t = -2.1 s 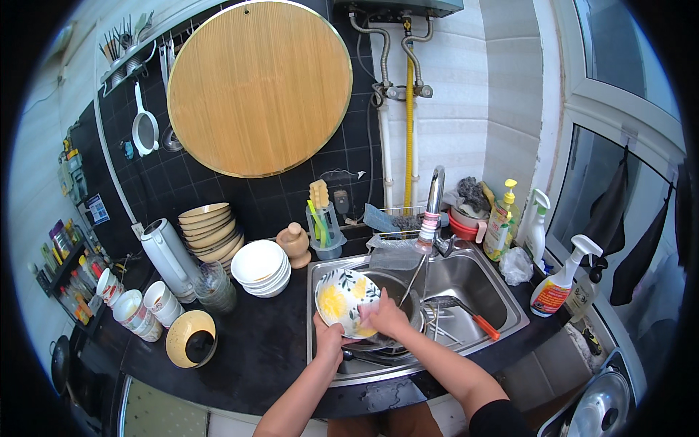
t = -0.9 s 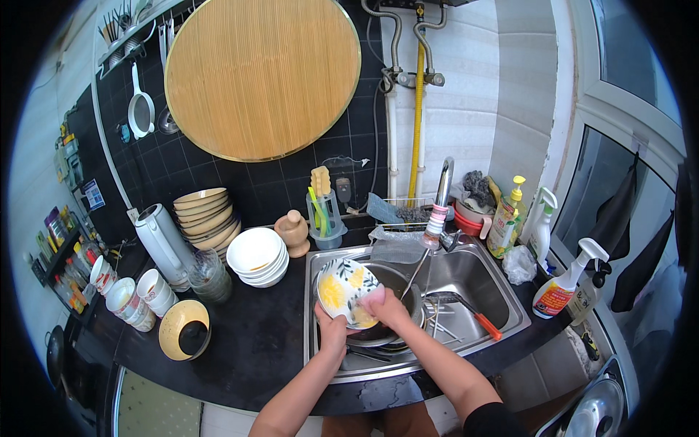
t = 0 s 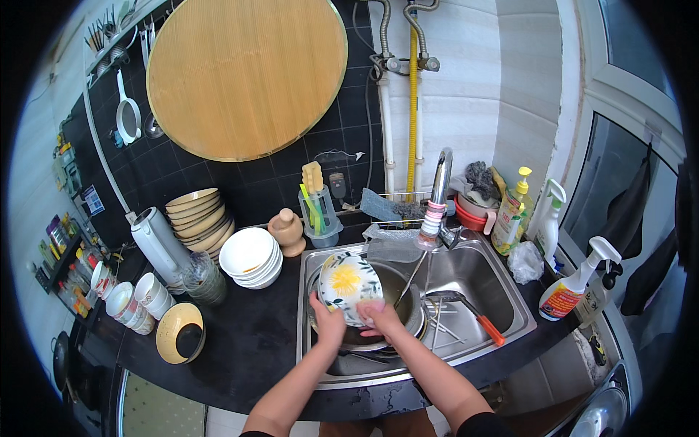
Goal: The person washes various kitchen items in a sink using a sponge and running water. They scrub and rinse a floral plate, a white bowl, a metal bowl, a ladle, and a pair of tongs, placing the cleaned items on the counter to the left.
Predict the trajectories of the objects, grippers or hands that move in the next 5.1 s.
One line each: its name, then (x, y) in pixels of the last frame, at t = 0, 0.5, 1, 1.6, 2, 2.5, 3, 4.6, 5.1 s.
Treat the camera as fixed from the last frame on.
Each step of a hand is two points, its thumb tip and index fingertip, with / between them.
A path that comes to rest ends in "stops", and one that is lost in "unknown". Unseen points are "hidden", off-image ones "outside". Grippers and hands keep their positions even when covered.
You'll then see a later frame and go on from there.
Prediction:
white bowl with yellow floral pattern: (349, 288) (352, 294) (375, 301) (379, 305) (358, 301) (354, 304) (362, 289) (355, 293) (351, 292)
pink sponge: (370, 310) (376, 302) (329, 287) (337, 284) (363, 305) hidden hidden hidden (351, 262)
left hand: (338, 311)/(317, 291) (341, 316)/(323, 295) (347, 321)/(349, 296) (352, 326)/(355, 305) (342, 323)/(338, 299) (323, 298)/(338, 305) (325, 281)/(347, 294) (341, 301)/(340, 283) (342, 294)/(342, 281)
right hand: (365, 305)/(367, 305) (373, 297)/(382, 298) (344, 296)/(334, 276) (352, 299)/(345, 285) (373, 315)/(361, 305) (353, 345)/(351, 326) (364, 280)/(364, 271) (390, 271)/(378, 267) (352, 278)/(345, 262)

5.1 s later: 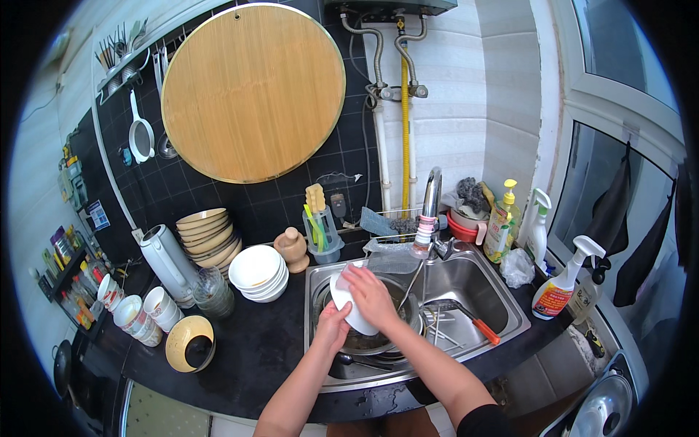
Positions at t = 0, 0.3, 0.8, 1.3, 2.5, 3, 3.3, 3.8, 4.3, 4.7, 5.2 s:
white bowl with yellow floral pattern: (355, 300) (356, 299) (385, 300) (422, 287) (419, 280) (435, 274) (434, 271) (421, 279) (404, 310) (298, 326) (272, 334)
pink sponge: (354, 273) (383, 279) (418, 283) (460, 285) (459, 281) (467, 286) (463, 288) (447, 298) (439, 292) (436, 296) (436, 298)
left hand: (346, 303)/(346, 291) (342, 303)/(343, 291) (362, 300)/(367, 292) (397, 283)/(400, 277) (410, 280)/(395, 272) (434, 277)/(412, 260) (433, 271)/(417, 251) (421, 288)/(398, 266) (396, 326)/(395, 301) (305, 352)/(304, 337) (273, 362)/(273, 353)
right hand: (355, 288)/(349, 273) (384, 285)/(380, 274) (416, 285)/(411, 281) (457, 283)/(451, 282) (454, 284)/(451, 277) (462, 287)/(455, 280) (460, 287)/(452, 280) (448, 288)/(439, 283) stops

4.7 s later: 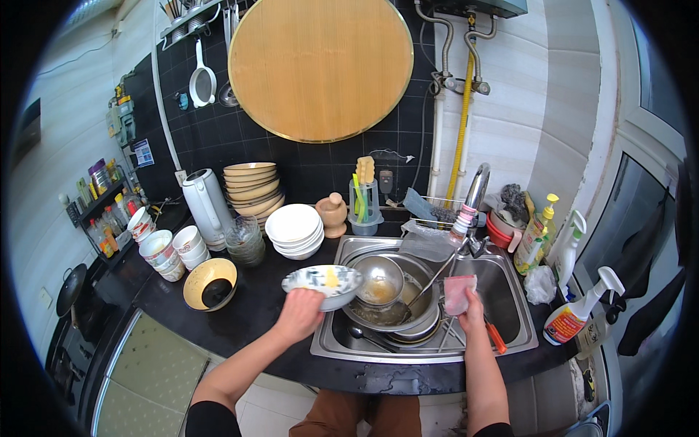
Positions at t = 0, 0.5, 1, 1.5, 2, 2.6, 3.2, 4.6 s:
white bowl with yellow floral pattern: (322, 286) (294, 289) stops
pink sponge: (459, 293) (458, 295) (469, 299) (463, 300) (433, 303) (404, 290) (376, 285) (387, 298)
stainless steel bowl: (376, 280) (376, 280) (376, 280) (381, 280) (395, 279) (390, 285) (396, 282) (377, 270)
left hand: (321, 314)/(325, 298) (287, 318)/(290, 309) (325, 309)/(330, 290) (361, 287)/(356, 291) (375, 275)/(376, 269) (379, 305)/(376, 292) (384, 308)/(378, 287) (370, 296)/(351, 271)
right hand: (468, 288)/(463, 283) (467, 288)/(464, 286) (475, 292)/(472, 288) (472, 293)/(468, 290) (437, 297)/(438, 293) (401, 302)/(401, 288) (389, 295)/(381, 283) (385, 293)/(391, 302)

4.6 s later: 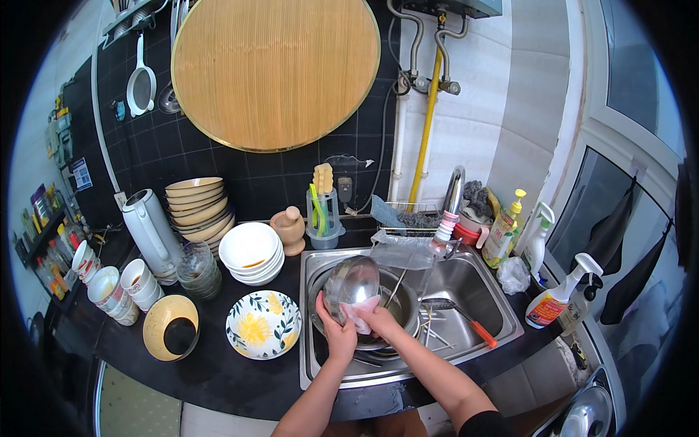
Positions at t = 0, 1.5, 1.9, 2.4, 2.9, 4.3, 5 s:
pink sponge: (362, 312) (385, 279) (344, 299) (368, 301) (351, 306) hidden (358, 297)
stainless steel bowl: (352, 288) (375, 304) (382, 304) (384, 304) (374, 300) (375, 295) (363, 294)
left hand: (347, 315)/(322, 293) (358, 325)/(346, 302) (361, 326)/(349, 299) (360, 327)/(349, 300) (355, 325)/(341, 299) (353, 309)/(354, 301) (364, 317)/(362, 302)
right hand: (360, 308)/(365, 315) (394, 284)/(396, 272) (361, 309)/(356, 302) (377, 310)/(370, 295) (367, 321)/(360, 307) (406, 271)/(392, 277) (362, 319)/(353, 305)

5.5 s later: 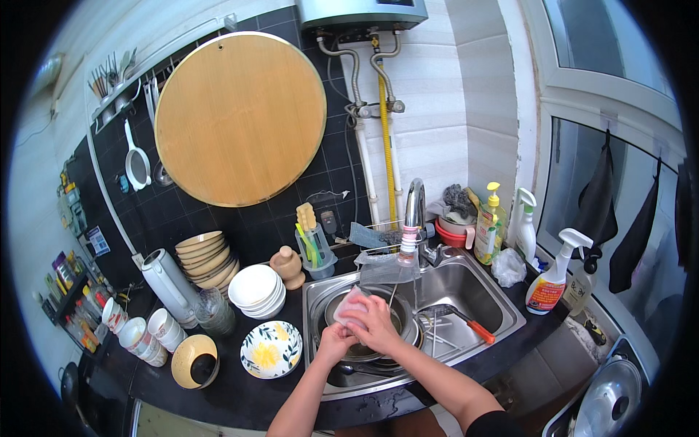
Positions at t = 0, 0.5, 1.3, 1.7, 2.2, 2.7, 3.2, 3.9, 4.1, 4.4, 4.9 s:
pink sponge: (351, 307) (383, 311) (353, 311) (393, 303) (353, 308) (387, 331) (409, 314) (415, 314) (418, 312) (422, 312) (376, 323)
stainless steel bowl: (358, 317) (354, 302) (350, 303) (362, 308) (364, 319) (357, 306) (269, 340) stops
stainless steel bowl with food residue: (333, 310) (333, 310) (333, 310) (333, 310) (333, 310) (333, 310) (333, 310) (352, 313) (354, 312) (362, 312) (367, 317)
left hand: (361, 337)/(359, 327) (349, 319)/(343, 304) (340, 309)/(337, 301) (339, 320)/(339, 309) (366, 338)/(366, 328) (360, 344)/(365, 336) (277, 368)/(278, 362) (349, 329)/(346, 327) (346, 327)/(344, 324) (342, 315)/(336, 303) (343, 324)/(336, 306)
right hand: (352, 323)/(346, 310) (384, 302)/(382, 287) (359, 325)/(353, 309) (396, 289)/(386, 285) (360, 320)/(351, 310) (391, 303)/(378, 306) (416, 307)/(411, 300) (421, 309)/(418, 302) (425, 308)/(423, 301) (429, 308)/(426, 303) (389, 330)/(385, 321)

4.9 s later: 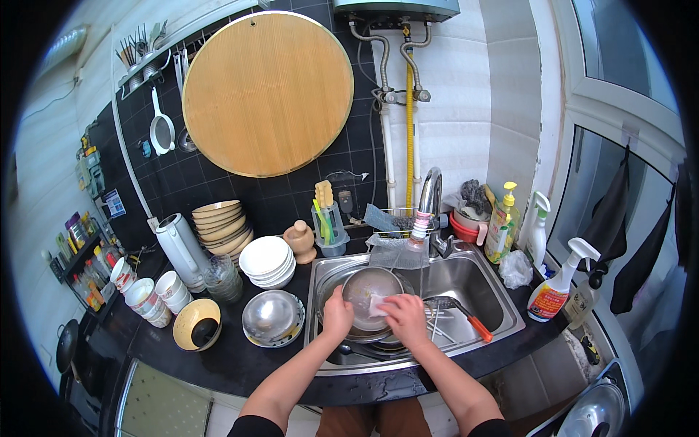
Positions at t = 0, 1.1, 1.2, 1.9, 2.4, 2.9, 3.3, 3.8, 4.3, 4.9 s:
pink sponge: (379, 305) (446, 283) (448, 283) (446, 286) (430, 281) (421, 295) (433, 295) (435, 286) (434, 307) (443, 286)
stainless steel bowl with food residue: (371, 298) (426, 285) (429, 285) (429, 290) (438, 294) (438, 290) (435, 290) (431, 290) (422, 283) (435, 280)
left hand: (347, 302)/(342, 285) (415, 303)/(411, 295) (418, 302)/(415, 295) (417, 309)/(416, 296) (423, 312)/(423, 303) (422, 313)/(423, 298) (419, 315)/(418, 293) (411, 304)/(403, 280) (402, 301)/(391, 274) (413, 297)/(404, 270)
right hand: (390, 314)/(387, 304) (441, 295)/(440, 291) (446, 293)/(444, 289) (440, 308)/(441, 308) (433, 294)/(429, 278) (418, 282)/(416, 275) (434, 302)/(434, 297) (432, 297)/(426, 291) (437, 309)/(431, 307) (452, 292)/(446, 284)

